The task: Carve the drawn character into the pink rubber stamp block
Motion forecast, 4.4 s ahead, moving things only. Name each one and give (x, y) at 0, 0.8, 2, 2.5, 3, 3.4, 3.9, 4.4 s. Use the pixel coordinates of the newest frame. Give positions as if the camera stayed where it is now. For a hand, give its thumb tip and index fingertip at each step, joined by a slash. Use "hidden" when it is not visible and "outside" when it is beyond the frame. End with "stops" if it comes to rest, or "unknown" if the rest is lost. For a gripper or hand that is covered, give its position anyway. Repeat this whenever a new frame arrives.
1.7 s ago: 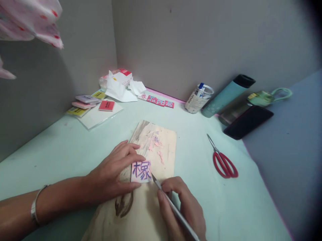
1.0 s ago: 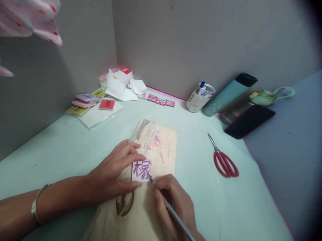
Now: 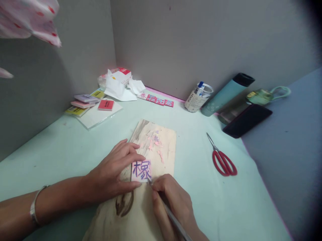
silver craft knife: (171, 214) (172, 212) (177, 212) (183, 201) (184, 194) (184, 192) (186, 209) (181, 212)
right hand: (159, 192)/(154, 199) (159, 193)/(154, 196) (160, 191)/(158, 199) (161, 185)/(158, 192) (161, 182)/(158, 188) (162, 183)/(159, 183) (160, 187)/(162, 195) (164, 189)/(164, 198)

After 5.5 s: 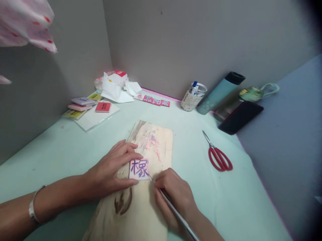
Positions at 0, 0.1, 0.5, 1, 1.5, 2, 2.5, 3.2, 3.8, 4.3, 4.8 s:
pink rubber stamp block with purple character: (139, 169) (139, 169) (139, 169) (137, 168) (133, 152) (132, 151) (126, 146) (137, 171) stops
silver craft knife: (173, 208) (171, 214) (168, 217) (167, 210) (192, 187) (165, 164) (161, 146) (175, 172) (173, 173) stops
left hand: (135, 177)/(143, 160) (135, 177)/(143, 160) (136, 177)/(144, 160) (133, 177)/(144, 160) (132, 162)/(135, 145) (129, 160)/(133, 142) (124, 157)/(127, 138) (133, 182)/(142, 164) stops
right hand: (159, 188)/(155, 198) (158, 188)/(153, 198) (158, 190)/(152, 199) (152, 203)/(145, 192) (174, 181)/(173, 181) (151, 168)/(155, 156) (152, 147)/(154, 141) (171, 171)/(166, 164) (170, 170)/(163, 166) stops

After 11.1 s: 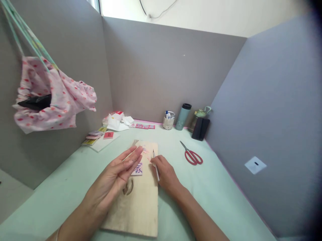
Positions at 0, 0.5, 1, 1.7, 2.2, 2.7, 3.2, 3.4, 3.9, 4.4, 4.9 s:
silver craft knife: (156, 166) (156, 166) (156, 166) (155, 165) (156, 164) (156, 165) (155, 164) (155, 164) (160, 162) (158, 158) (159, 165)
left hand: (133, 162)/(135, 147) (127, 153)/(126, 141) (128, 144)/(125, 140) (126, 143)/(126, 144) (127, 144)/(127, 145) (127, 146)/(128, 145) (128, 147)/(129, 145) (128, 147)/(129, 145) (135, 158)/(136, 151) (137, 171)/(141, 159) (141, 172)/(142, 161)
right hand: (153, 166)/(150, 166) (154, 166)/(150, 166) (154, 166)/(150, 165) (154, 166)/(150, 165) (154, 164)/(150, 164) (153, 163)/(150, 163) (153, 163)/(149, 163) (153, 162)/(149, 163) (156, 158)/(152, 158) (158, 161)/(151, 155) (161, 170)/(154, 160)

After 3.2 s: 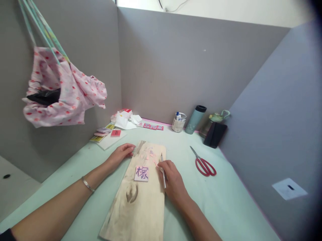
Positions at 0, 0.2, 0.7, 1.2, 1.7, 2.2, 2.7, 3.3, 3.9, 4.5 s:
silver craft knife: (163, 171) (163, 171) (170, 171) (167, 167) (168, 174) (170, 177) (167, 181) (165, 181) stops
left hand: (135, 148)/(136, 146) (135, 148)/(136, 146) (142, 162)/(143, 154) (143, 176)/(147, 163) (147, 178)/(149, 166) stops
right hand: (161, 169)/(157, 169) (161, 169)/(157, 169) (165, 166)/(160, 165) (168, 169)/(159, 162) (169, 180)/(162, 167) (169, 177)/(163, 173) (167, 180)/(159, 177) (167, 180)/(159, 180) (167, 183)/(160, 177) (167, 183)/(161, 176)

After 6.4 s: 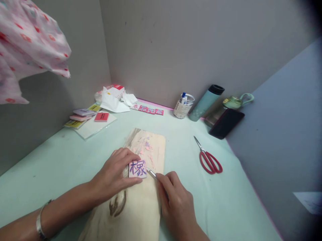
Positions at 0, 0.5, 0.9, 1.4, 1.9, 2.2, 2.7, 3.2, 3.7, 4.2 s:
silver craft knife: (162, 182) (161, 181) (167, 172) (166, 184) (165, 184) (165, 185) (164, 182) stops
right hand: (163, 183)/(156, 175) (163, 181)/(155, 176) (169, 171)/(162, 167) (167, 183)/(158, 181) (165, 185)/(157, 182) (165, 184)/(157, 182) (165, 182)/(157, 180) stops

